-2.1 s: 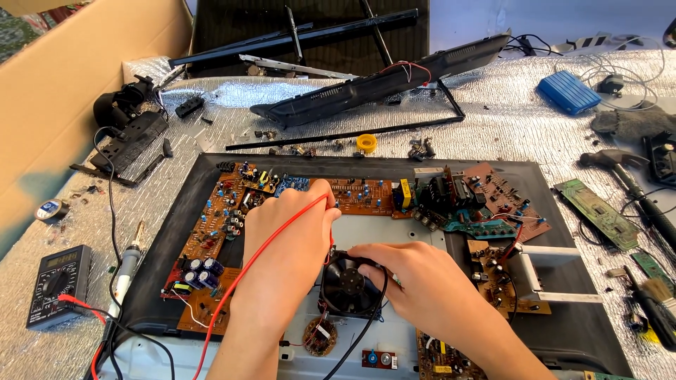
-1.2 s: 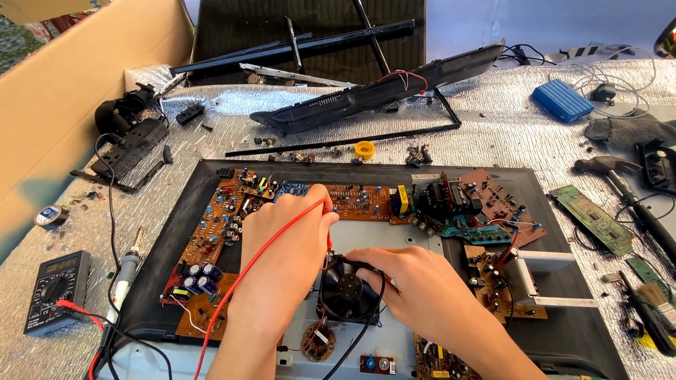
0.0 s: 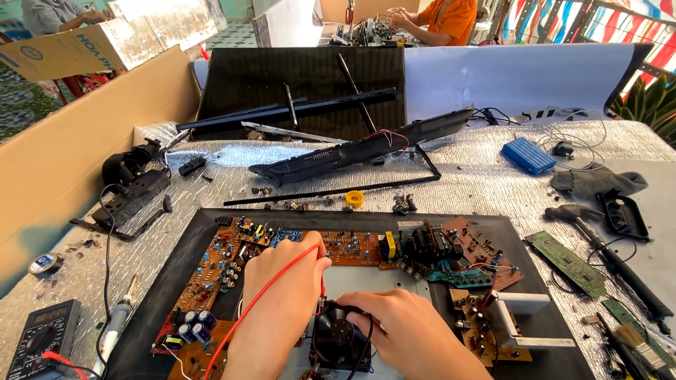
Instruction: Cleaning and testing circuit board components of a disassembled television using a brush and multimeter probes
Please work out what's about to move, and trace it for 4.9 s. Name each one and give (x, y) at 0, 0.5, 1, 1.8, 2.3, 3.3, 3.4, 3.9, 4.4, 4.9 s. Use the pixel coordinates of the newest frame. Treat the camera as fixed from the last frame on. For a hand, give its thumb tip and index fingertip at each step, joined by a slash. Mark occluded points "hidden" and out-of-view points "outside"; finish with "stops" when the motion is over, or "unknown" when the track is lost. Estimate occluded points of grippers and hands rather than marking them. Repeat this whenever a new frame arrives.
red multimeter probe: (321, 279) (321, 280) (321, 280) (321, 279) (321, 280) (366, 304) (356, 312) (359, 314) stops
black multimeter probe: (343, 308) (341, 309) (341, 309) (342, 310) (343, 311) (388, 316) (380, 325) (378, 324) (376, 328) (374, 330)
left hand: (326, 262)/(313, 265) (327, 263)/(312, 264) (326, 264)/(312, 266) (326, 263)/(311, 267) (326, 264)/(312, 265) (373, 284)/(367, 298) (364, 288)/(355, 303) (366, 294)/(360, 304) stops
right hand: (354, 315)/(339, 306) (352, 316)/(338, 307) (353, 317)/(338, 308) (353, 318)/(338, 308) (354, 319)/(339, 308) (387, 321)/(390, 326) (380, 327)/(377, 329) (376, 328)/(378, 331) (376, 333)/(377, 335) (376, 335)/(378, 338)

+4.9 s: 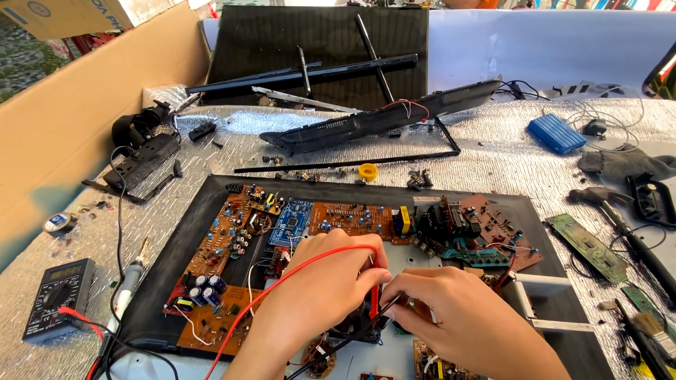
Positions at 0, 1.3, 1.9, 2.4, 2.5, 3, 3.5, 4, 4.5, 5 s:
red multimeter probe: (374, 293) (373, 301) (372, 309) (353, 272) (359, 274) (357, 320) (350, 278) (362, 315) (361, 310) (364, 310)
black multimeter probe: (389, 305) (384, 309) (394, 306) (390, 311) (389, 311) (385, 316) (383, 313) (381, 311) (372, 315) (376, 316)
left hand: (384, 271)/(378, 281) (380, 281)/(374, 287) (389, 285)/(377, 285) (375, 280)/(361, 287) (374, 284)/(363, 284) (379, 286)/(363, 280) (373, 280)/(360, 293) (377, 287)/(365, 290) (370, 284)/(363, 290) (377, 286)/(366, 291)
right hand: (390, 310)/(392, 313) (384, 316)/(397, 320) (393, 312)/(385, 309) (388, 324)/(375, 309) (381, 325)/(379, 317) (388, 320)/(383, 316) (385, 325)/(372, 309) (379, 320)/(381, 312) (368, 324)/(375, 317) (375, 322)/(383, 325)

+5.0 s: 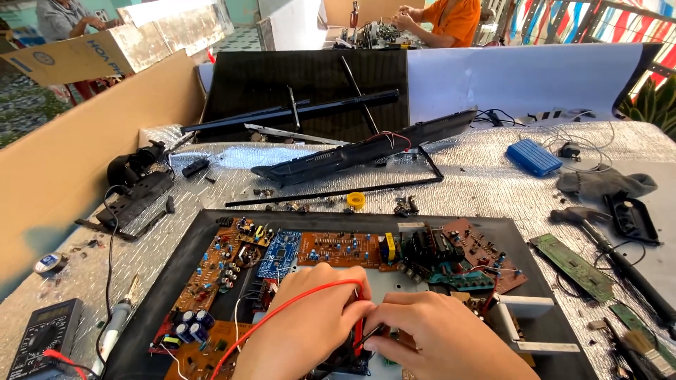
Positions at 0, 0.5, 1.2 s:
red multimeter probe: (358, 328) (360, 329) (366, 310)
black multimeter probe: (370, 335) (374, 334) (382, 320)
left hand: (370, 305)/(359, 310) (369, 305)/(361, 310) (371, 277)/(363, 292)
right hand: (369, 340)/(378, 343) (371, 344)/(370, 346) (377, 328)/(380, 327)

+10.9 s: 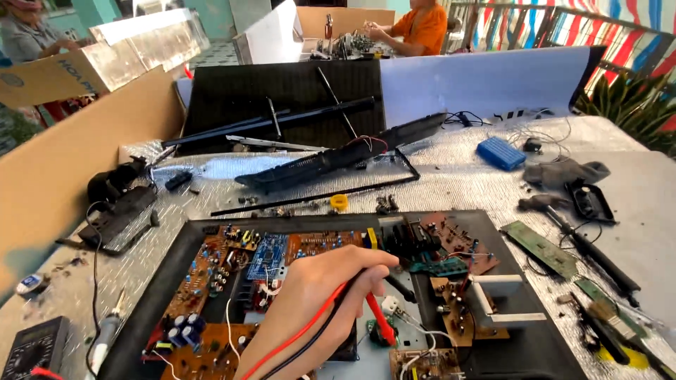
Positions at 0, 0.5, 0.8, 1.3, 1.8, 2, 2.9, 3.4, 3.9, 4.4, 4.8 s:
red multimeter probe: (378, 315) (346, 313) (317, 322) (296, 311) (284, 317) (293, 316) (292, 315) (292, 323) (293, 323) (297, 324) (292, 320)
black multimeter probe: (397, 285) (364, 284) (344, 283) (329, 297) (313, 314) (320, 314) (324, 329) (323, 334) (320, 332) (323, 324) (324, 322)
left hand: (375, 270)/(397, 264) (349, 264)/(367, 259) (337, 276)/(345, 286) (305, 286)/(306, 296) (295, 294)/(293, 306) (298, 293)/(298, 304) (295, 306)/(298, 310) (284, 303)/(298, 311) (291, 294)/(305, 314) (291, 294)/(301, 314) (286, 294)/(295, 316)

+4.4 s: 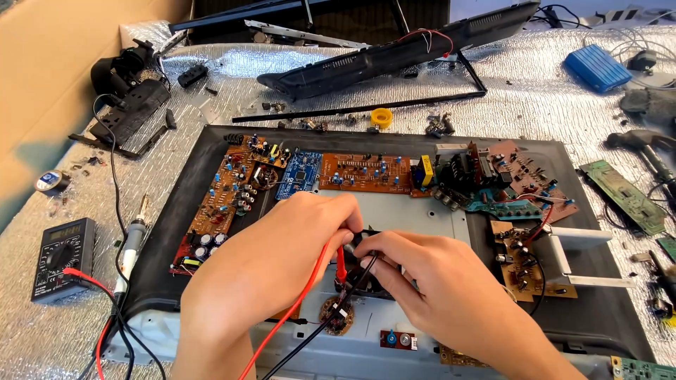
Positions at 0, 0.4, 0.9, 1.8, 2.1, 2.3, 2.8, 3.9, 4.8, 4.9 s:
red multimeter probe: (340, 263) (335, 258) (336, 258) (337, 261) (337, 257) (338, 258) (340, 223) (345, 223) stops
black multimeter probe: (370, 264) (370, 261) (369, 261) (367, 262) (369, 261) (375, 257) (370, 230) (367, 237) stops
left hand: (334, 228)/(344, 252) (329, 228)/(338, 253) (330, 230)/(338, 254) (339, 232)/(345, 256) (339, 230)/(344, 255) (335, 229)/(342, 255) (334, 204)/(338, 218) (342, 212)/(347, 221) (334, 212)/(344, 221) (335, 212)/(344, 222)
right hand: (374, 263)/(361, 261) (371, 262)/(357, 257) (377, 262)/(359, 257) (372, 263)/(355, 258) (374, 263)/(356, 256) (376, 261)/(358, 253) (386, 236)/(368, 221) (379, 243)/(360, 232) stops

